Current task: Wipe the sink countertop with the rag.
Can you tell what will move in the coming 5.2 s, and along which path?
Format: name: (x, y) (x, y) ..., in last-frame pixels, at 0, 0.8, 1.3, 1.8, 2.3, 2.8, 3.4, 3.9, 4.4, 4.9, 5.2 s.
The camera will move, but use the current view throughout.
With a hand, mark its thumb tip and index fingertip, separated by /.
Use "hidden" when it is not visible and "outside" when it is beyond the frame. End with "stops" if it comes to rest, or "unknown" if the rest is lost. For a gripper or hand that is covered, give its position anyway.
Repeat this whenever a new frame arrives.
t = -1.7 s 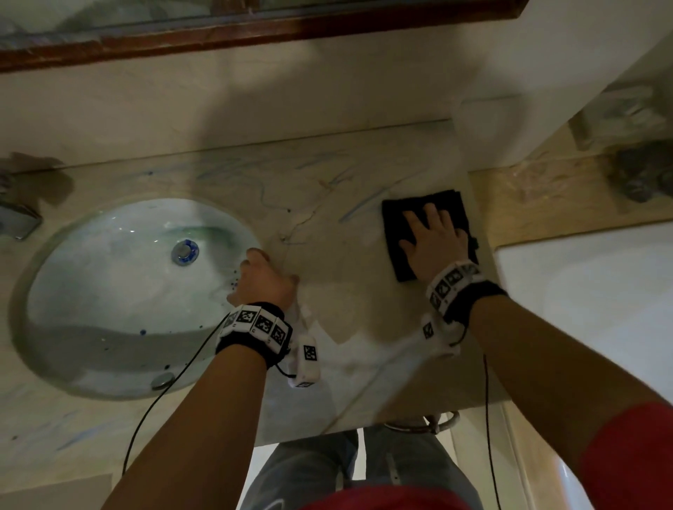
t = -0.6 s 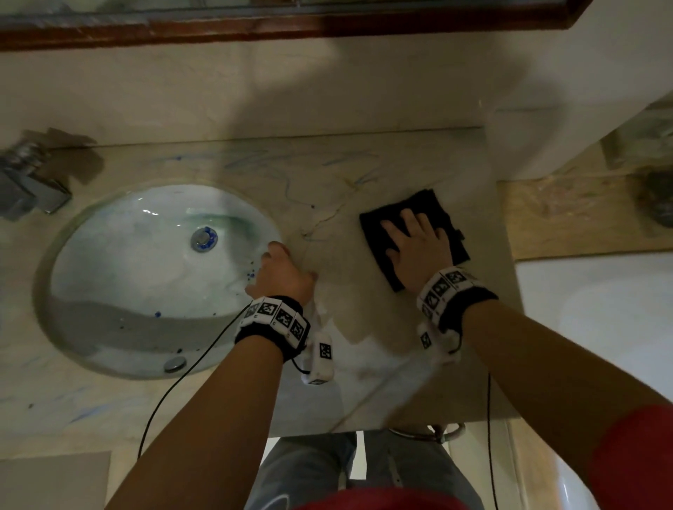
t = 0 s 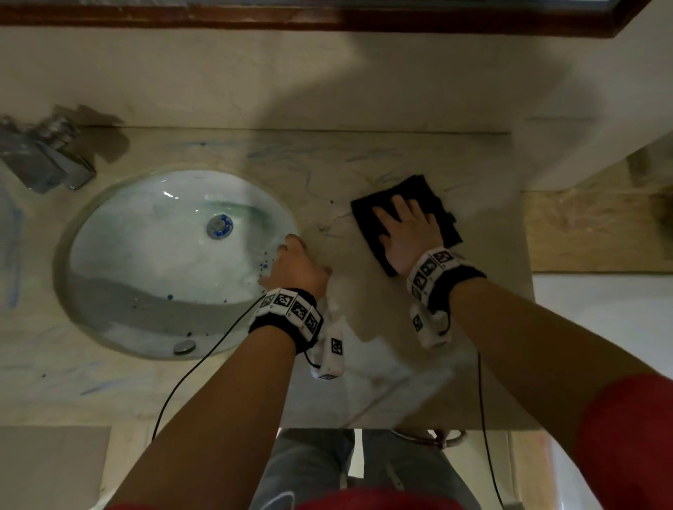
black rag: (404, 223) (416, 250) (451, 243) (471, 227) (488, 186) (475, 223) (471, 161) (445, 196) (421, 193) (409, 205) (405, 208)
left hand: (329, 267)/(302, 249) (330, 268)/(301, 250) (318, 257)/(301, 249) stops
right hand: (380, 235)/(377, 207) (394, 264)/(388, 235) (428, 255)/(424, 228) (448, 237)/(446, 211) (462, 195)/(463, 172) (450, 231)/(449, 205) (444, 170)/(445, 145) (423, 207)/(418, 181) (403, 207)/(392, 183) (393, 223)/(379, 196) (390, 227)/(375, 201)

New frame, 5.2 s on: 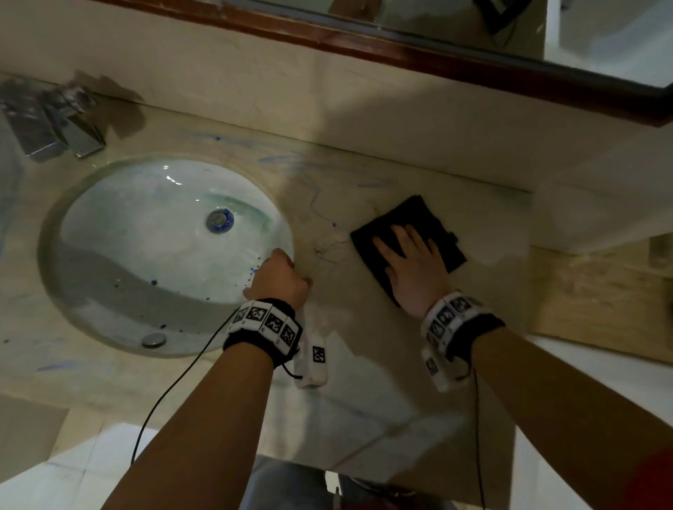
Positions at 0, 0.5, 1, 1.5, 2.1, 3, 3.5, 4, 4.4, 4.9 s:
black rag: (407, 248) (409, 247) (432, 223) (412, 211) (390, 200) (394, 228) (385, 268) (341, 289) (344, 276) (346, 244)
left hand: (308, 277)/(291, 266) (309, 278)/(291, 268) (299, 240)/(290, 242) (298, 239)/(289, 241) (299, 240)/(290, 242) (299, 239)/(289, 241) (283, 297)/(287, 288) (288, 295)/(283, 292) stops
right hand: (387, 264)/(379, 234) (387, 259)/(382, 229) (407, 227)/(410, 200) (389, 217)/(385, 191) (369, 212)/(363, 185) (370, 238)/(365, 209) (360, 277)/(356, 245) (321, 309)/(308, 275) (323, 295)/(314, 263) (321, 258)/(315, 228)

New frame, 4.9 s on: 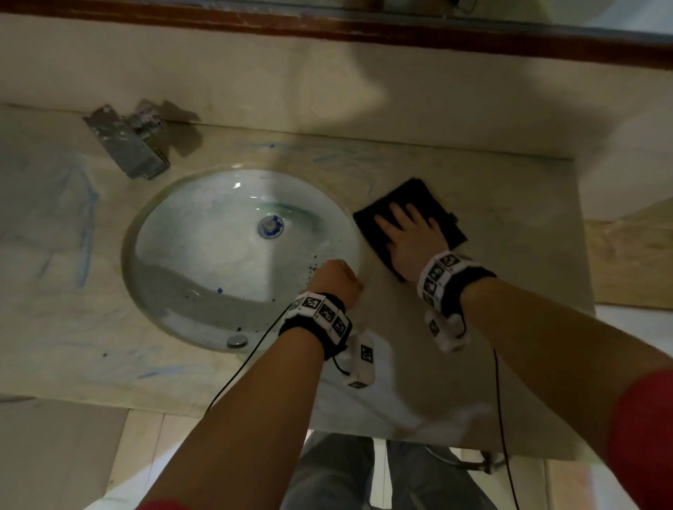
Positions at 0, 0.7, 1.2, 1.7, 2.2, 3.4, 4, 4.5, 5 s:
black rag: (409, 226) (405, 229) (403, 243) (457, 224) (530, 237) (485, 202) (439, 221) (397, 233) (385, 201)
left hand: (359, 282)/(355, 280) (358, 284)/(354, 282) (358, 284)/(355, 282) (364, 249)/(357, 250) (367, 247)/(356, 247) (365, 251)/(357, 251) (362, 243)/(346, 244) (294, 196)/(302, 167) (287, 198)/(304, 168)
right hand: (387, 243)/(376, 216) (386, 248)/(373, 220) (385, 266)/(369, 237) (436, 237)/(427, 211) (501, 239)/(506, 214) (454, 207)/(460, 181) (410, 225)/(418, 197) (368, 239)/(372, 210) (360, 213)/(360, 187)

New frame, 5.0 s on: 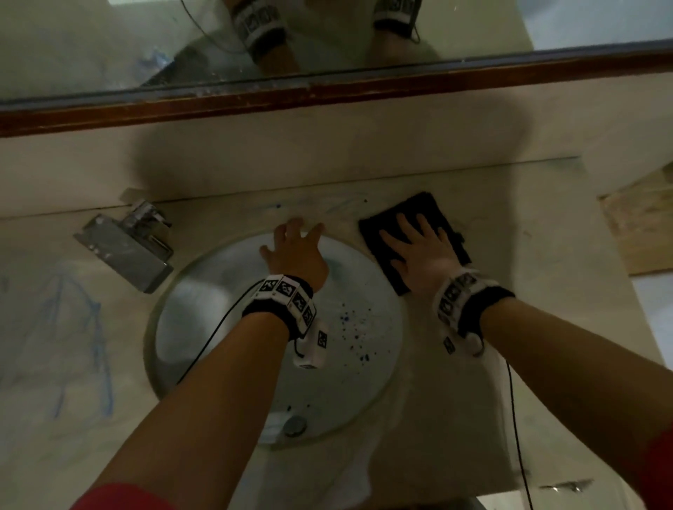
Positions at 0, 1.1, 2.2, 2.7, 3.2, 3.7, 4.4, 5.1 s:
black rag: (413, 241) (396, 220) (389, 234) (415, 211) (390, 236) (364, 214) (378, 208) (371, 216)
left hand: (311, 260)/(319, 222) (315, 255)/(317, 224) (299, 252)/(296, 220) (296, 251)/(295, 219) (300, 252)/(294, 219) (300, 253)/(295, 220) (299, 253)/(294, 219) (301, 261)/(297, 229)
right hand: (390, 259)/(382, 230) (372, 237)/(367, 211) (371, 246)/(364, 221) (394, 218)/(394, 195) (366, 248)/(363, 221) (338, 226)/(337, 199) (379, 202)/(373, 196) (353, 214)/(350, 203)

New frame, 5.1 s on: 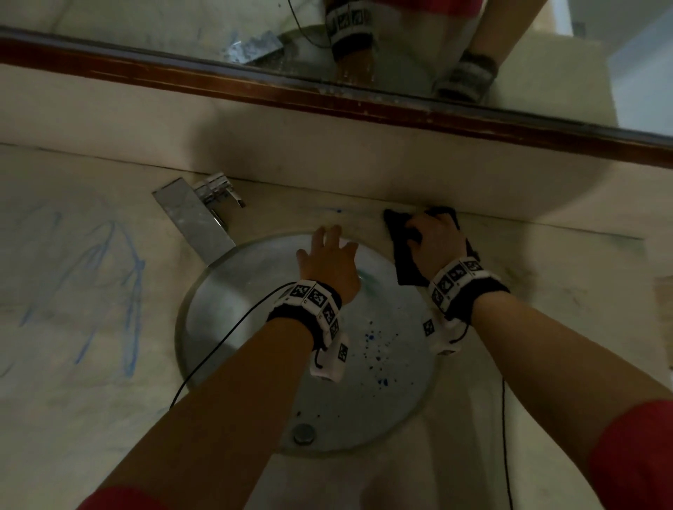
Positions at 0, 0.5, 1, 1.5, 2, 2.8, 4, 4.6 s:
black rag: (429, 245) (369, 305) (443, 273) (482, 256) (536, 206) (458, 285) (367, 214) (349, 247)
left hand: (350, 271)/(353, 239) (357, 296)/(341, 284) (465, 258)/(442, 258) (484, 228)/(473, 227) (514, 209)/(503, 202) (354, 283)/(356, 272) (202, 278)/(201, 251) (202, 281)/(200, 250)
right hand: (411, 238)/(410, 227) (365, 295)/(355, 292) (449, 278)/(446, 258) (477, 252)/(482, 235) (569, 217)/(561, 203) (428, 297)/(437, 260) (350, 203)/(355, 187) (337, 250)/(333, 238)

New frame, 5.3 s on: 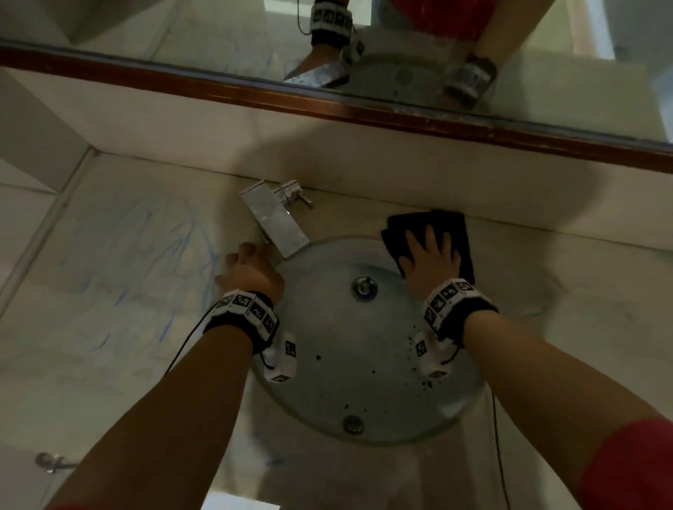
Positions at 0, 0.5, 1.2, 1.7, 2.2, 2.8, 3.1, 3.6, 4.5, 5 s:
black rag: (428, 246) (374, 226) (443, 247) (424, 236) (352, 219) (331, 207) (375, 226) (434, 237) (382, 229) (483, 276)
left hand: (269, 274)/(273, 250) (266, 260)/(263, 239) (263, 258)/(261, 240) (268, 268)/(250, 246) (265, 267)/(247, 243) (263, 267)/(246, 245) (263, 271)/(247, 246) (264, 265)/(248, 246) (263, 268)/(250, 250) (357, 288)/(350, 269)
right hand: (400, 257)/(408, 233) (351, 241)/(349, 212) (425, 260)/(422, 229) (400, 249)/(396, 217) (326, 237)/(320, 208) (297, 245)/(286, 211) (355, 246)/(343, 217) (408, 249)/(404, 220) (364, 252)/(352, 221) (455, 283)/(454, 255)

